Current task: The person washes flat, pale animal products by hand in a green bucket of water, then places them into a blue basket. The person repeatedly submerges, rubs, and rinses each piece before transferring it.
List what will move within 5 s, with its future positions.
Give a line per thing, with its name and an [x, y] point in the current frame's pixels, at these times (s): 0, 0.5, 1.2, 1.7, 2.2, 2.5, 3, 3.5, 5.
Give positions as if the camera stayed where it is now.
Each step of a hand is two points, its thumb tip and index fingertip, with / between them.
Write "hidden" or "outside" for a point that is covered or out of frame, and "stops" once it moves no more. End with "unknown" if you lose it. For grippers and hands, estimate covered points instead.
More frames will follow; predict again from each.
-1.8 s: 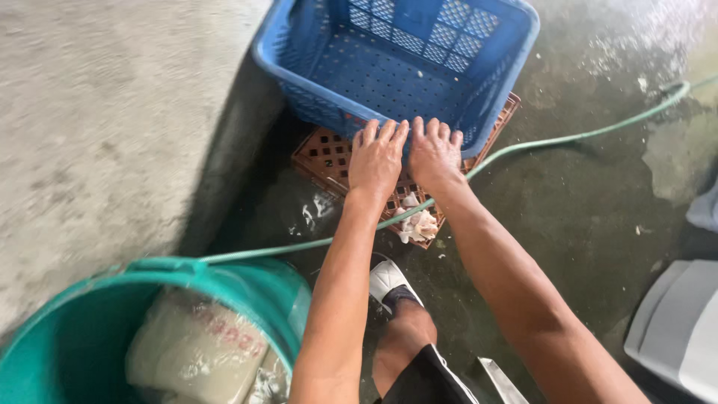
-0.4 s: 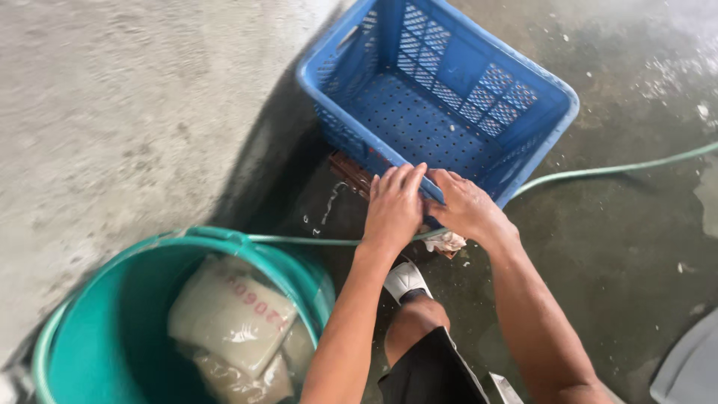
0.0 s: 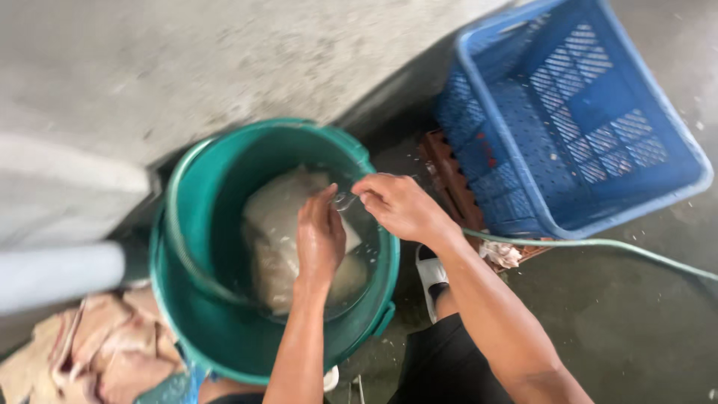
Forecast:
pale pork skin with red stamp: [294, 213] [317, 204] [326, 205] [314, 193] [308, 206] [300, 204] [326, 189] [314, 206] [166, 252]
left hand: [332, 209]/[333, 188] [318, 223]/[281, 222] [319, 224]/[327, 228] [290, 214]/[310, 216] [306, 205]/[307, 211] [254, 214]/[287, 204] [322, 219]/[310, 215] [307, 211]/[306, 208] [178, 289]/[148, 288]
right hand: [369, 200]/[360, 192] [320, 226]/[330, 212] [303, 224]/[303, 211] [294, 231]/[292, 219] [309, 224]/[313, 215] [285, 202]/[297, 203] [335, 201]/[344, 190] [321, 209]/[323, 187] [286, 239]/[286, 229]

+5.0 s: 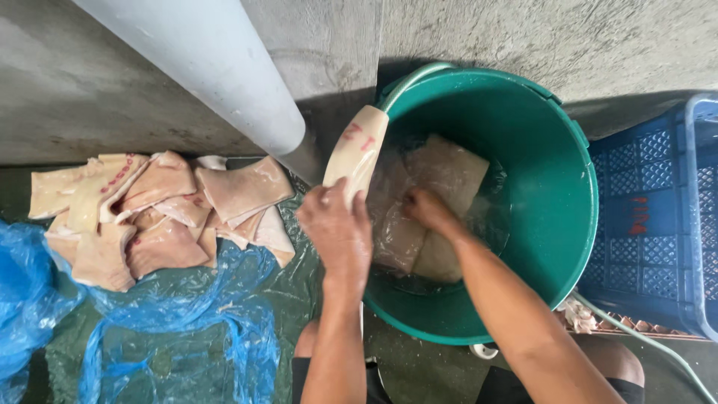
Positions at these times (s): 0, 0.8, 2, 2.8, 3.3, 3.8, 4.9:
yellowish pork skin piece: [443, 182] [457, 194] [441, 190] [435, 192] [463, 202] [452, 211] [441, 197]
left hand: [362, 197]/[345, 180] [428, 175]/[419, 184] [414, 182]/[432, 189] [411, 164]/[440, 171] [450, 194]/[450, 209] [426, 186]/[442, 190] [430, 193]/[430, 194]
right hand: [407, 208]/[405, 199] [484, 187]/[470, 170] [432, 188]/[441, 180] [435, 178]/[432, 174] [487, 173]/[487, 177] [445, 193]/[446, 190] [421, 189]/[415, 188]

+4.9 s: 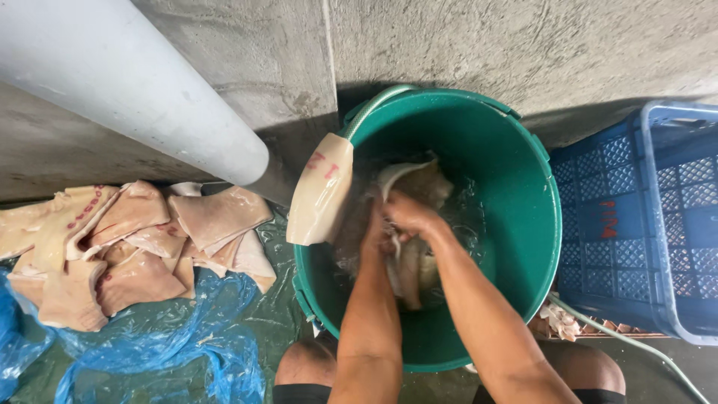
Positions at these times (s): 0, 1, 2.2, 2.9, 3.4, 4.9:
pale pork skin with red stamp: [321, 190] [321, 190] [324, 195] [484, 274] [421, 228] outside
yellowish pork skin piece: [409, 213] [426, 195] [393, 235] [372, 204] [369, 210] outside
left hand: [399, 210]/[400, 210] [418, 212]/[416, 194] [403, 235]/[403, 240] [370, 219]/[372, 211] [393, 267]/[387, 222] outside
right hand: [386, 209]/[382, 208] [452, 210]/[455, 183] [330, 193]/[336, 176] [518, 249]/[529, 196] [446, 158]/[445, 160] outside

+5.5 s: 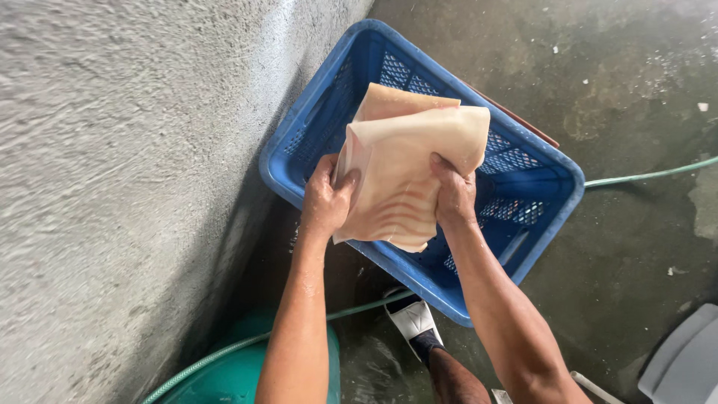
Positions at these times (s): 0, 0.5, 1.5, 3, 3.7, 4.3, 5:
blue plastic basket: [424, 180] [424, 180] [424, 180] [419, 148] [403, 154] [388, 167] [388, 167]
pale pork skin with red stamp: [413, 177] [400, 174] [397, 167] [369, 172] stops
yellowish pork skin piece: [393, 107] [349, 162] [325, 169] [325, 169] [325, 169] [325, 169] hidden
left hand: [356, 171]/[349, 159] [388, 195]/[368, 150] [404, 209]/[396, 167] [413, 203]/[412, 192] [457, 254]/[428, 237] [285, 389]/[250, 376] outside
right hand: [433, 160]/[436, 138] [416, 173]/[413, 170] [414, 227]/[426, 214] [389, 202]/[384, 212] [418, 241]/[421, 247] [309, 292]/[292, 280] outside

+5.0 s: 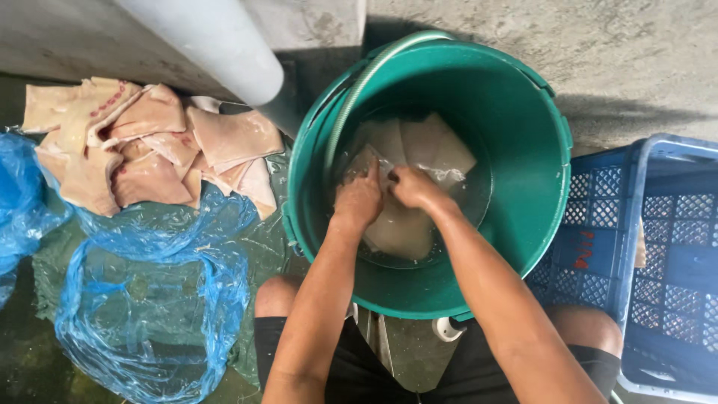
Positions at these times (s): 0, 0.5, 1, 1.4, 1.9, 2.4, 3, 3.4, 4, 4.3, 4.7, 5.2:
pale folded pork skin piece: [398, 228] [398, 224] [428, 172] [435, 195] [418, 199] [427, 211] [400, 186] [415, 208] [419, 190] [429, 222] [428, 119] [397, 156]
broad pinkish pork skin piece: hidden hidden hidden hidden hidden hidden hidden hidden hidden hidden [410, 212] [393, 216]
left hand: [378, 189]/[375, 152] [396, 167]/[352, 134] [395, 154]/[427, 163] [411, 195]/[415, 189] [395, 172]/[393, 173] [402, 185]/[401, 187] [401, 164]/[407, 166] [384, 165]/[378, 171] [399, 168]/[391, 170] [436, 185]/[425, 185] [423, 157]/[419, 138] [379, 134]/[361, 128]
right hand: [393, 186]/[392, 181] [383, 202]/[375, 191] [440, 158]/[433, 156] [448, 168]/[438, 178] [403, 184]/[411, 165] [378, 180]/[373, 164] [395, 192]/[398, 185] [433, 191]/[434, 189] [420, 191]/[424, 178] [429, 181]/[434, 172] [486, 114]/[473, 107] [401, 218]/[409, 207]

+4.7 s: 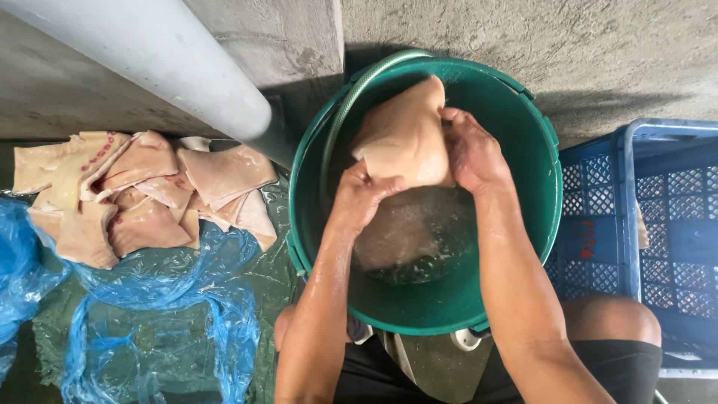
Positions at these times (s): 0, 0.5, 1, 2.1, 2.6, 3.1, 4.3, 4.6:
pale folded pork skin piece: [404, 140] [378, 180] [365, 162] [368, 165] [363, 168] [357, 162] [369, 226] [385, 236]
broad pinkish pork skin piece: [398, 233] [385, 235] [409, 194] [411, 207] [393, 208] [413, 201] [417, 161] [437, 163]
left hand: [403, 179]/[397, 160] [358, 162]/[340, 158] [340, 162]/[339, 155] [343, 169]/[343, 158] [343, 167]/[342, 154] [333, 165]/[332, 151] [351, 205]/[352, 182] [376, 195]/[373, 194]
right hand: [459, 128]/[445, 123] [393, 236]/[399, 224] [435, 181]/[437, 166] [378, 195]/[393, 155] [386, 216]/[398, 214] [441, 195]/[440, 187] [438, 164]/[436, 142] [477, 170]/[472, 141]

